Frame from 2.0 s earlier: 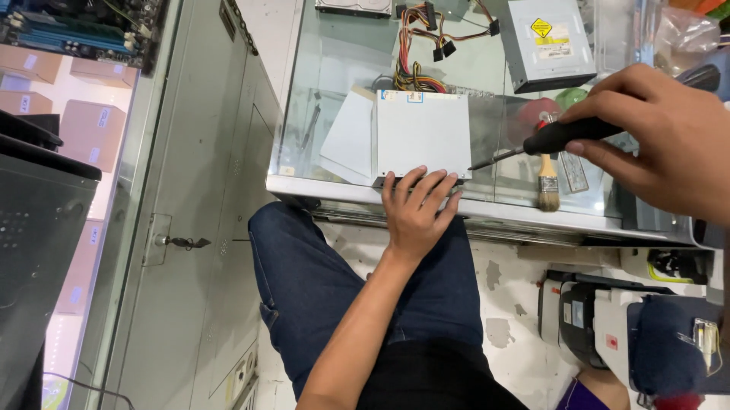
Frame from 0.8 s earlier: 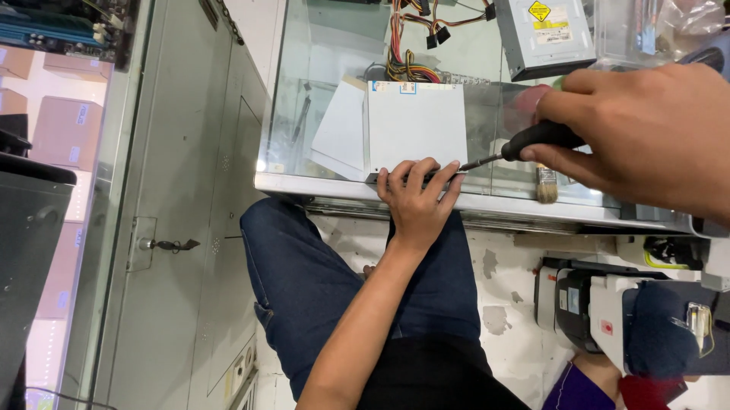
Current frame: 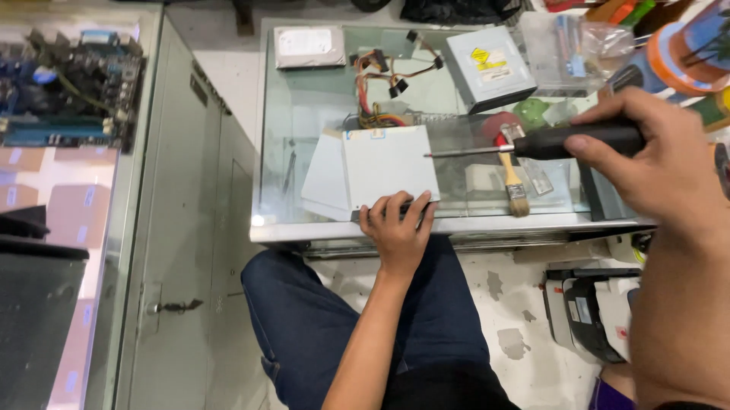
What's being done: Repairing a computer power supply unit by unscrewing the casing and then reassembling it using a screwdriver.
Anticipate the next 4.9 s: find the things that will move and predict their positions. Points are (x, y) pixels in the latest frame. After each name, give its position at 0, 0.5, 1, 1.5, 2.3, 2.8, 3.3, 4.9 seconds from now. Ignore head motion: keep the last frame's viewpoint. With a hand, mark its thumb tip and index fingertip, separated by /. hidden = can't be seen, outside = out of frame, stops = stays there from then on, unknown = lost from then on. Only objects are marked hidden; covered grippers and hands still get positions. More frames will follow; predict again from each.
black-handled screwdriver: (542, 145) (587, 177) (581, 180) (579, 178) (559, 190) (430, 229) (451, 202) (458, 168)
small silver screw: hidden hidden hidden hidden (429, 178) (321, 249) (349, 207) hidden
left hand: (433, 198)/(427, 198) (513, 201)/(517, 189) (534, 115)/(535, 99) (530, 110)/(533, 110) (427, 183)/(422, 177) (314, 248)/(314, 248) (338, 206)/(344, 200) (382, 183)/(379, 181)
right hand: (570, 146)/(581, 127) (601, 206)/(598, 197) (586, 213)/(587, 206) (589, 209)/(586, 203) (584, 210)/(587, 209) (462, 222)/(463, 212) (481, 203)/(483, 190) (488, 162)/(498, 135)

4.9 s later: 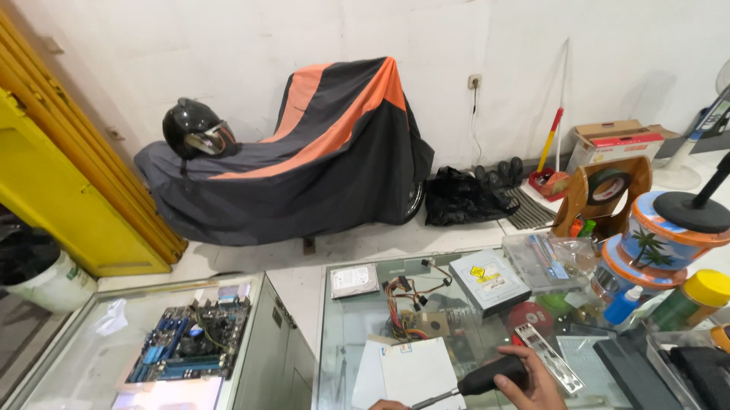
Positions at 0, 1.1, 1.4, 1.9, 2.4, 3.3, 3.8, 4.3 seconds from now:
black-handled screwdriver: (474, 383) (388, 395) (387, 397) (386, 397) (398, 402) (399, 408) (392, 404) (389, 402)
gray power supply unit with colored cables: (419, 374) (419, 374) (419, 374) (411, 373) (402, 380) (403, 388) (381, 393) (392, 389)
left hand: (413, 402)/(410, 400) outside/(380, 393) outside/(378, 396) outside/(386, 394) outside/(396, 388) outside outside/(379, 397) outside/(390, 383)
right hand: (497, 377)/(501, 350) (391, 400)/(379, 372) (391, 403)/(377, 376) (388, 408)/(375, 379) outside/(398, 386) outside/(410, 397) outside/(400, 377) (406, 406)/(407, 392)

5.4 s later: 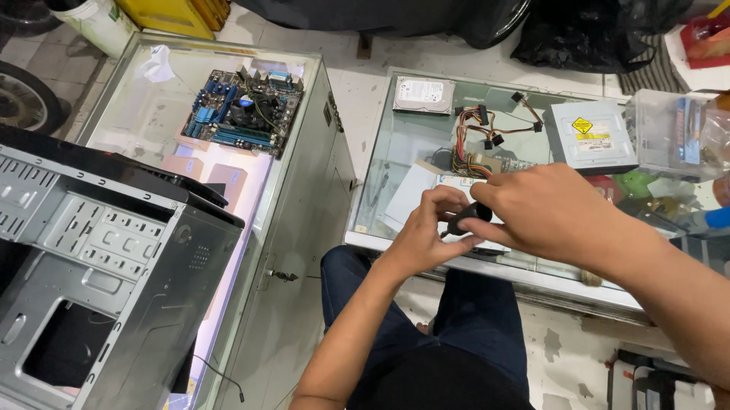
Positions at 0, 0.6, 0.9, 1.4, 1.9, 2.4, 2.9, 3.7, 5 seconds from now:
black-handled screwdriver: (465, 221) (466, 220) (468, 220) (466, 215) (468, 212) (465, 217) (463, 223) (449, 232) (460, 224)
gray power supply unit with colored cables: (469, 210) (466, 212) (467, 227) (475, 214) (470, 203) (469, 201) (474, 201) (462, 210) (471, 212)
left hand: (473, 235)/(462, 198) (473, 236)/(466, 207) (474, 246)/(459, 204) (473, 233)/(462, 199) (469, 228)/(459, 203) (468, 233)/(458, 209) (467, 237)/(455, 215) (443, 246)/(433, 240) (446, 240)/(438, 237)
right hand: (466, 226)/(488, 203) (462, 233)/(490, 205) (472, 222)/(494, 201) (460, 213)/(499, 199) (463, 212)/(494, 200) (463, 227)/(489, 207) (474, 235)/(474, 217) (487, 230)/(476, 233) (478, 234)/(477, 221)

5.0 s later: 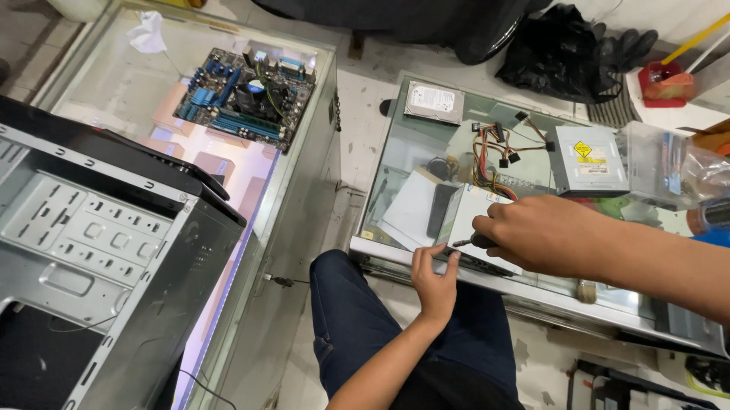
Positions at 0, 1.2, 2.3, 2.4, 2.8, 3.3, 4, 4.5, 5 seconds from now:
black-handled screwdriver: (480, 239) (629, 288) (640, 297) (640, 297) (641, 293) (616, 294) (628, 289) stops
gray power supply unit with colored cables: (480, 225) (500, 230) (507, 231) (507, 232) (494, 228) (494, 228) (494, 228) (493, 229) (457, 209)
left hand: (456, 253)/(447, 249) (475, 242)/(461, 231) (520, 229)/(494, 196) (518, 229)/(494, 196) (559, 233)/(551, 205) (633, 239)/(631, 234) (642, 252)/(639, 238) (528, 264)/(526, 210) (471, 255)/(494, 217)
right hand: (499, 250)/(498, 237) (639, 309)/(654, 303) (633, 316)/(654, 318) (634, 316)/(655, 318) (641, 314)/(659, 318) (621, 316)/(636, 320) (622, 305)/(643, 317) (641, 312)/(620, 316) (497, 229)/(484, 196)

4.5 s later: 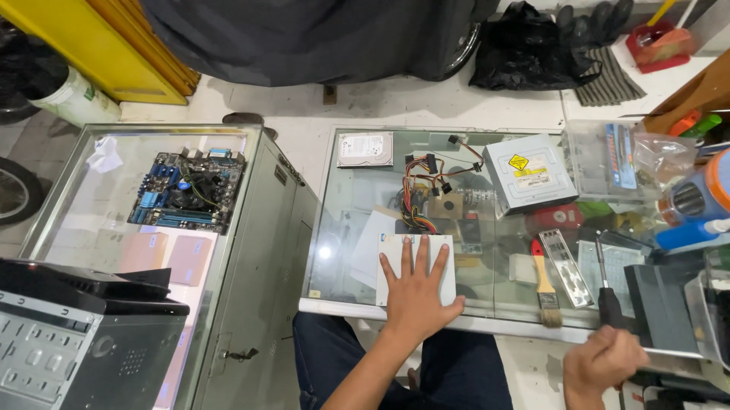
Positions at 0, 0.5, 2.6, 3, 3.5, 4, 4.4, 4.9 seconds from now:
gray power supply unit with colored cables: (416, 270) (379, 255) (361, 238) (357, 243) (352, 246) (347, 238) (344, 245) (340, 241)
dark patterned cloth: hidden hidden hidden (448, 253) (437, 255) (402, 288) (388, 304) (388, 315)
left hand: (462, 298)/(446, 245) (401, 300)/(419, 256) (414, 232)/(404, 232) (418, 244)/(416, 240) (394, 248)/(390, 237) (342, 249)/(348, 231) (361, 228)/(343, 206) (359, 227)/(341, 205)
right hand: (610, 327)/(594, 332) (440, 262)/(415, 232) unknown

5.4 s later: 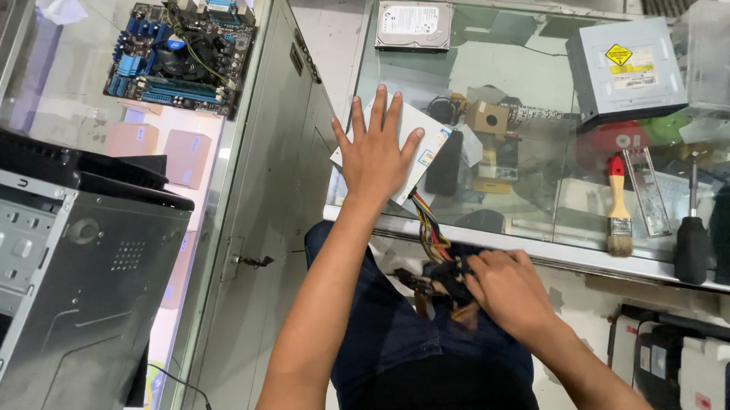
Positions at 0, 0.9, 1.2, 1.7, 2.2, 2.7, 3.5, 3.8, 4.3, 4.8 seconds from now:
gray power supply unit with colored cables: (394, 148) (390, 150) (406, 156) (406, 150) (411, 148) (412, 149) (412, 150) (412, 144) (414, 146) (418, 154)
dark patterned cloth: (454, 279) (435, 231) (449, 253) (500, 326) (469, 317) (451, 270) (450, 319) (445, 234) (459, 254) (447, 315)
left hand: (422, 130)/(397, 98) (419, 223)/(403, 214) (419, 223)/(408, 220) (422, 226)/(412, 223) (418, 252)/(422, 246) (439, 252)/(434, 236) (428, 271)/(437, 279) (444, 269)/(449, 271) (413, 204)/(415, 214) (422, 210)/(437, 198)
right hand: (463, 277)/(468, 267) (420, 212)/(422, 212) (434, 225)/(452, 232) (517, 282)/(510, 270) (468, 286)/(472, 272) (448, 270)/(442, 253) (467, 331)/(456, 321) (457, 237)/(478, 212) (412, 217)/(418, 207) (436, 283)/(427, 263)

